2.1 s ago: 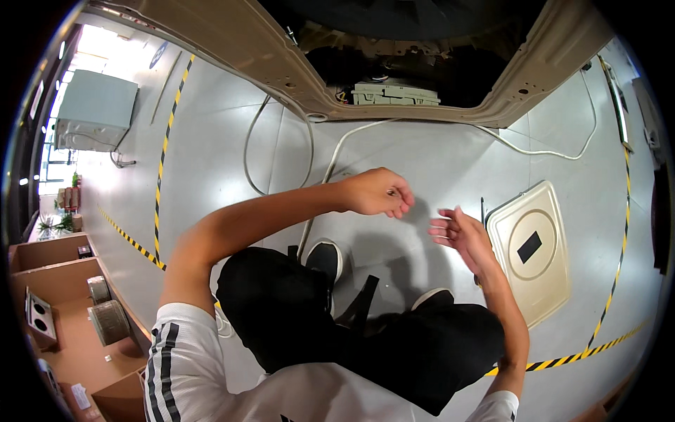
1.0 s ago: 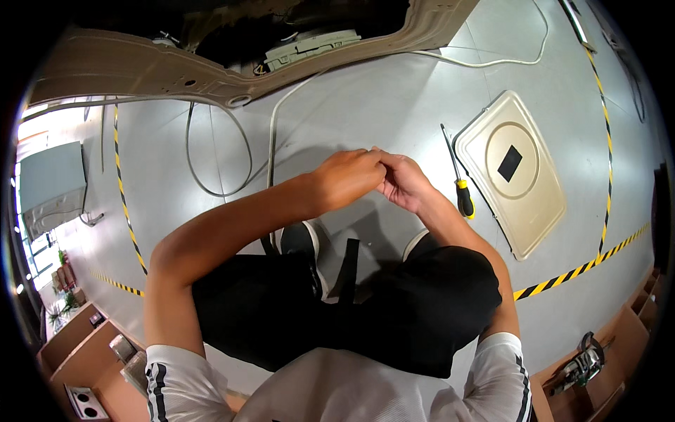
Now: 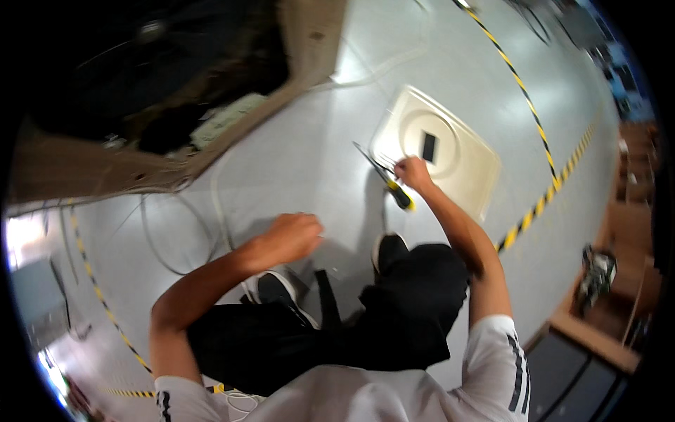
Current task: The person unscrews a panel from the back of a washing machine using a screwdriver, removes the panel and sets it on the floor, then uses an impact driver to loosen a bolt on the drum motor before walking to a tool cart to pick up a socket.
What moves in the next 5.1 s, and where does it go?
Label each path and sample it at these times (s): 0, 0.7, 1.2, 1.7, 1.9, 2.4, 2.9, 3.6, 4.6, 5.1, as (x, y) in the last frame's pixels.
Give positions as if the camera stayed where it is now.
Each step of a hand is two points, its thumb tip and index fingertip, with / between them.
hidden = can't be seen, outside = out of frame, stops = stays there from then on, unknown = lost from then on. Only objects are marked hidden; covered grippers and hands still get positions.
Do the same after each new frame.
small metal screws: hidden hidden (448, 149) (448, 149) (448, 149) (448, 149) (448, 149) (507, 138) (517, 110) (518, 110)
beige metal cover panel: (441, 153) (441, 153) (441, 153) (441, 153) (441, 153) (442, 159) (444, 159) (502, 143) (512, 112) (515, 111)
left hand: (317, 241)/(316, 234) (300, 239)/(299, 230) (309, 227)/(307, 220) (301, 225)/(299, 219) (298, 224)/(296, 219) (296, 224)/(294, 218) (293, 221)/(292, 215) (286, 218)/(283, 216) (281, 228)/(277, 225) (280, 225)/(275, 224)
right hand: (396, 168)/(396, 169) (436, 156)/(435, 154) (444, 151)/(445, 147) (470, 182)/(476, 175) (486, 221)/(490, 224) (477, 219)/(473, 224) (479, 212)/(466, 220) (507, 209)/(493, 211) (514, 159)/(517, 164) (498, 164)/(506, 161)

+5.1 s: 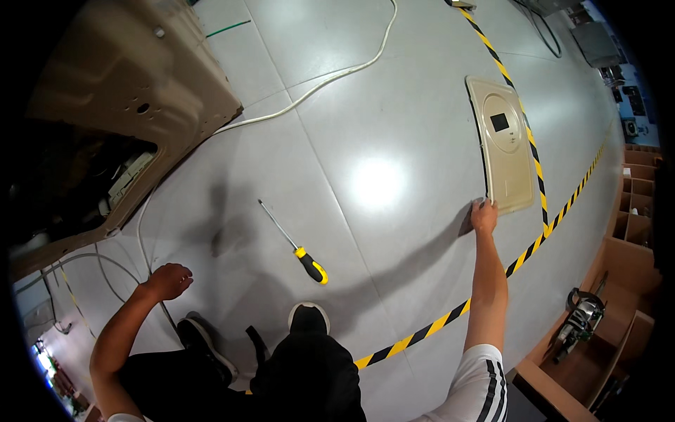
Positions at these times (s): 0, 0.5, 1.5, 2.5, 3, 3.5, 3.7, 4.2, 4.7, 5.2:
yellow and black screwdriver: (298, 250) (298, 250) (298, 250) (293, 258) (294, 288) (293, 288) (296, 284) (291, 290) (297, 285) (295, 280)
left hand: (189, 282)/(188, 278) (170, 279)/(169, 276) (146, 300)/(146, 299) (105, 232)/(102, 225) (88, 192)/(83, 179) (43, 176)/(73, 164) (42, 179)/(72, 172) unknown
right hand: (476, 202)/(489, 198) (476, 198)/(490, 196) (472, 149)/(475, 141) (306, 262)/(309, 258) (301, 288)/(305, 282) (301, 291)/(306, 284) (302, 289)/(308, 282) (298, 293)/(302, 289) (303, 289)/(308, 283) (302, 284)/(307, 280)

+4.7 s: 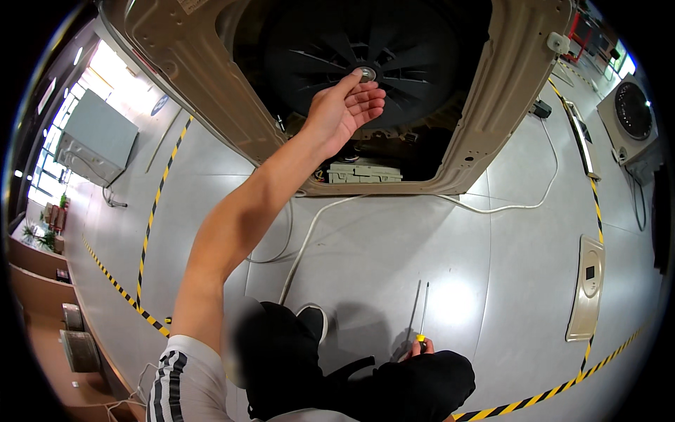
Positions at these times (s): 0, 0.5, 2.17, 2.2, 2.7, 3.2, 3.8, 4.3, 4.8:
yellow and black screwdriver: (421, 333) (428, 329) (536, 342) (536, 337) (263, 361) outside (578, 411) hidden (640, 272)
left hand: (358, 70)/(375, 85) (388, 124)/(397, 151) outside outside (152, 409)/(163, 414) (139, 367)/(151, 381) (372, 354)/(340, 368) (532, 228)/(514, 242) (558, 103)/(555, 118)
right hand: (416, 340)/(419, 338) (422, 335)/(424, 335) (527, 380)/(523, 399) (527, 369)/(526, 391) (245, 404)/(318, 407) outside (576, 419)/outside unknown

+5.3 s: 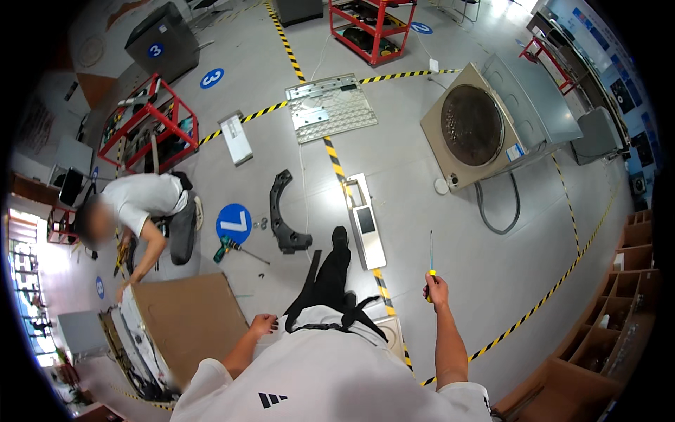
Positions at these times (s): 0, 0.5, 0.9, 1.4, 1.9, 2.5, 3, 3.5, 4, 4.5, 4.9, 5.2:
yellow and black screwdriver: (431, 271) (441, 261) (460, 129) (427, 50) (380, 34) (385, 24) (394, 26) (402, 34) (413, 49) (474, 69) (511, 115) (540, 200)
teal impact driver with long socket extension: outside outside outside outside outside outside outside outside (363, 18) (368, 76) (372, 138) (358, 211)
left hand: (275, 315)/(277, 319) (298, 188)/(301, 193) (348, 190)/(346, 198) (393, 70)/(391, 78) (361, 28)/(373, 30) (367, 22)/(377, 26) (376, 25)/(385, 28) (384, 34)/(394, 35) (403, 40)/(397, 44) (452, 61)/(456, 61) (487, 126)/(501, 126) (516, 221)/(526, 225)
right hand: (427, 274)/(425, 283) (435, 262)/(438, 271) (458, 130)/(460, 139) (432, 54)/(429, 57) (402, 20)/(401, 22) outside outside outside (380, 19)/(369, 20) (374, 65)/(367, 75) (378, 125)/(368, 137) (371, 196)/(356, 207)

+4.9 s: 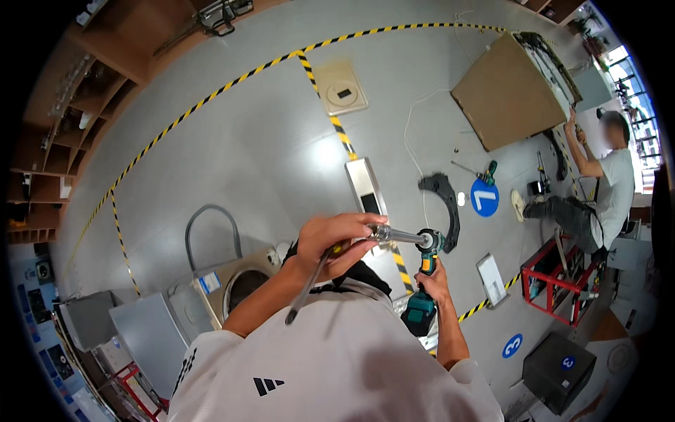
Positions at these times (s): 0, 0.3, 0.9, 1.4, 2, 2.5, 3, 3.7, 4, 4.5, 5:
yellow and black screwdriver: (320, 269) (296, 128) outside outside outside outside outside outside (475, 5) (467, 44) hidden
teal impact driver with long socket extension: (428, 255) (443, 170) (436, 17) outside outside outside outside outside outside (437, 7) (434, 25)
left hand: (369, 239)/(365, 229) (345, 105)/(339, 94) outside outside outside outside outside (488, 3)/(483, 3) (478, 9)/(477, 12) (466, 43)/(465, 44) (455, 57)/(454, 58)
right hand: (417, 275)/(425, 260) (428, 191)/(438, 181) (419, 31)/(426, 34) outside outside outside outside outside outside (442, 7)/(441, 10) (438, 26)/(435, 27)

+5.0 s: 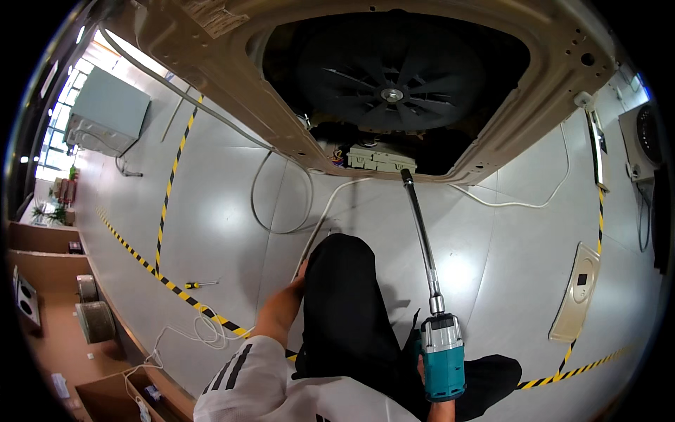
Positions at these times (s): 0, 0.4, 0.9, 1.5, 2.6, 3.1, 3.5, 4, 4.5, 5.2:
teal impact driver with long socket extension: (442, 357) (437, 372) (436, 377) (411, 367) (479, 378) (479, 393) (478, 394) (481, 387) (493, 372) (476, 387)
left hand: (322, 267)/(320, 267) (321, 271)/(319, 272) (313, 264)/(312, 263) (377, 124)/(406, 132) (468, 363)/(478, 343) (463, 386)/(486, 360) (467, 384)/(488, 364) (472, 376)/(487, 357) (460, 384)/(500, 339) (440, 395)/(487, 355)
right hand: (425, 353)/(430, 350) (422, 360)/(421, 361) (412, 359)/(415, 357) (394, 350)/(400, 338) (443, 393)/(433, 374) (429, 387)/(434, 374) (432, 387)/(433, 382) (433, 381)/(436, 369) (452, 384)/(441, 383) (444, 380)/(446, 360)

